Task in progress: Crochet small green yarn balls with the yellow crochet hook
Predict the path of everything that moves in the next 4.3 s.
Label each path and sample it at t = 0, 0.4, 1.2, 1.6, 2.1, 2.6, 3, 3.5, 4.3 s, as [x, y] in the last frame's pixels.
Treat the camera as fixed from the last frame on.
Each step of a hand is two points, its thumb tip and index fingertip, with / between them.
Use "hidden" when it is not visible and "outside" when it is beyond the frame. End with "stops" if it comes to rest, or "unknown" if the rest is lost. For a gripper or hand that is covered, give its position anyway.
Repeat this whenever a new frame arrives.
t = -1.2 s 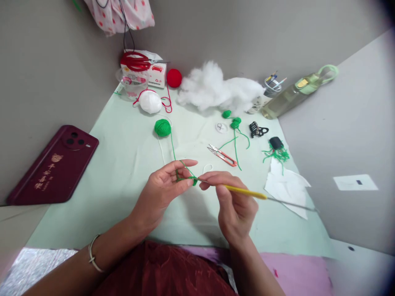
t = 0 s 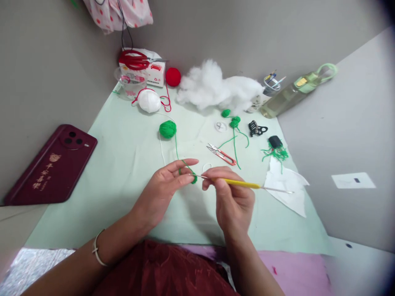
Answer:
yellow crochet hook: [242, 184] [244, 178] [239, 185] [247, 192] [243, 177] [231, 225] [233, 214] [245, 189] [236, 186]
left hand: [196, 172]/[198, 163] [197, 178]/[196, 161] [199, 178]/[200, 162] [195, 170]/[198, 163] [198, 180]/[197, 163] [197, 179]/[195, 163] [195, 177]/[192, 160] [193, 177]/[196, 162] [199, 182]/[197, 164]
right hand: [217, 177]/[207, 176] [224, 177]/[211, 176] [216, 179]/[205, 178] [215, 182]/[206, 177] [225, 177]/[213, 177] [205, 196]/[195, 189] [204, 192]/[192, 187] [217, 183]/[205, 180] [210, 179]/[202, 177]

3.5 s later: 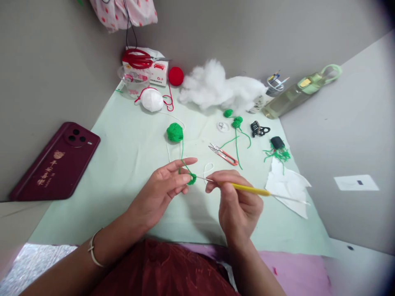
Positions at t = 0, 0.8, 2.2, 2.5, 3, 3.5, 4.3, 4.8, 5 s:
yellow crochet hook: [248, 188] [239, 186] [246, 200] [237, 192] [237, 188] [245, 179] [248, 206] [228, 213] [239, 185]
small green crochet piece: [192, 178] [198, 182] [191, 179] [199, 183] [199, 182] [196, 182] stops
right hand: [219, 182]/[208, 179] [213, 178]/[205, 176] [215, 187]/[204, 181] [207, 183]/[197, 178] [216, 180]/[205, 178] [226, 178]/[214, 178] [217, 193]/[206, 188] [207, 191]/[197, 183] [217, 180]/[206, 178]

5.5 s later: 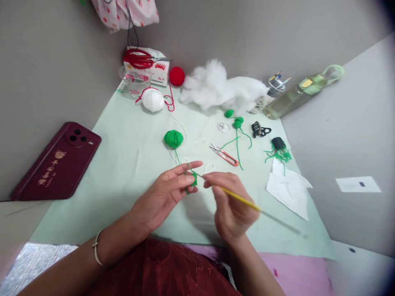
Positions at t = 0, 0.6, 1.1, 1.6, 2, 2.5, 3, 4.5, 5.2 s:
yellow crochet hook: [241, 198] [238, 188] [242, 177] [250, 190] [249, 198] [209, 226] [237, 192] [246, 205] [222, 225]
right hand: [212, 186]/[204, 178] [213, 180]/[205, 177] [225, 176]/[215, 177] [227, 185]/[215, 184] [221, 188]/[209, 187] [202, 194]/[190, 188] [208, 184]/[199, 179] [215, 191]/[205, 185] [202, 193]/[194, 184]

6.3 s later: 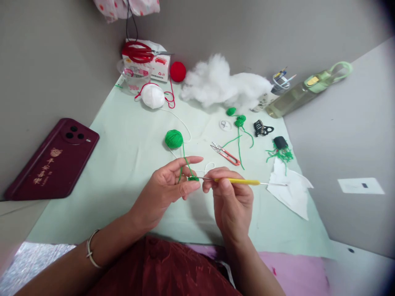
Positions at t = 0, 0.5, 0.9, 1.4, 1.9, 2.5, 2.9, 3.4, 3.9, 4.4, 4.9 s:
yellow crochet hook: [242, 182] [238, 173] [240, 187] [244, 181] [234, 179] [252, 181] [234, 181] [242, 177] [240, 183] [239, 187] [245, 176]
small green crochet piece: [194, 180] [192, 185] [200, 182] [196, 177] [198, 180] [193, 179] [198, 182] [192, 186] [197, 193] [198, 189] [198, 184]
left hand: [203, 181]/[202, 161] [200, 186]/[207, 166] [203, 179]/[204, 163] [198, 171]/[197, 152] [200, 176]/[199, 159] [196, 174]/[200, 161] [202, 181]/[195, 152] [196, 175]/[199, 158] [202, 182]/[201, 158] [202, 181]/[201, 159] [199, 181]/[198, 157]
right hand: [221, 178]/[212, 178] [228, 173]/[217, 178] [211, 181]/[200, 178] [218, 177]/[206, 174] [213, 174]/[204, 172] [223, 176]/[214, 174] [211, 177]/[205, 175] [222, 174]/[215, 175] [219, 181]/[212, 181] [216, 182]/[210, 180] [227, 175]/[218, 177]

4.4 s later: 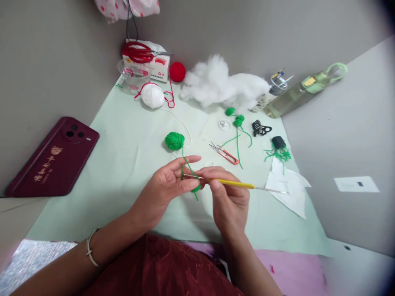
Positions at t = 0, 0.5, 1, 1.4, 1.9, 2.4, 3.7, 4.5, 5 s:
yellow crochet hook: [237, 183] [243, 173] [252, 201] [234, 230] [208, 224] [237, 193] [239, 178] [252, 207] [251, 202]
small green crochet piece: [197, 187] [197, 182] [196, 181] [195, 178] [198, 181] [198, 184] [197, 181] [196, 182] [193, 178]
right hand: [215, 179]/[209, 177] [226, 172]/[216, 174] [219, 188]/[210, 185] [207, 194]/[197, 189] [203, 192]/[190, 187] [206, 183]/[197, 178] [217, 176]/[208, 174] [219, 192]/[210, 186] [217, 188]/[208, 182]

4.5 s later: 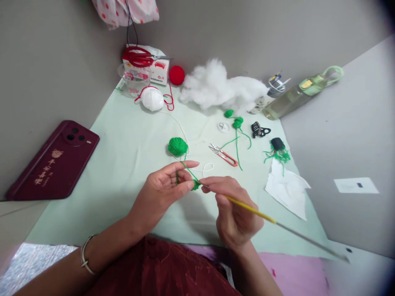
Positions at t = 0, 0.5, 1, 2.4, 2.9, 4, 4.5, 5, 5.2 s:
yellow crochet hook: [251, 209] [249, 204] [226, 211] [214, 223] [211, 218] [251, 199] [253, 198] [234, 204] [236, 181]
right hand: [218, 194]/[208, 189] [216, 190]/[207, 184] [207, 189]/[198, 182] [205, 193]/[194, 186] [202, 187]/[193, 181] [221, 190]/[210, 185] [219, 188]/[208, 182] [210, 187]/[202, 181] [215, 176]/[207, 176]

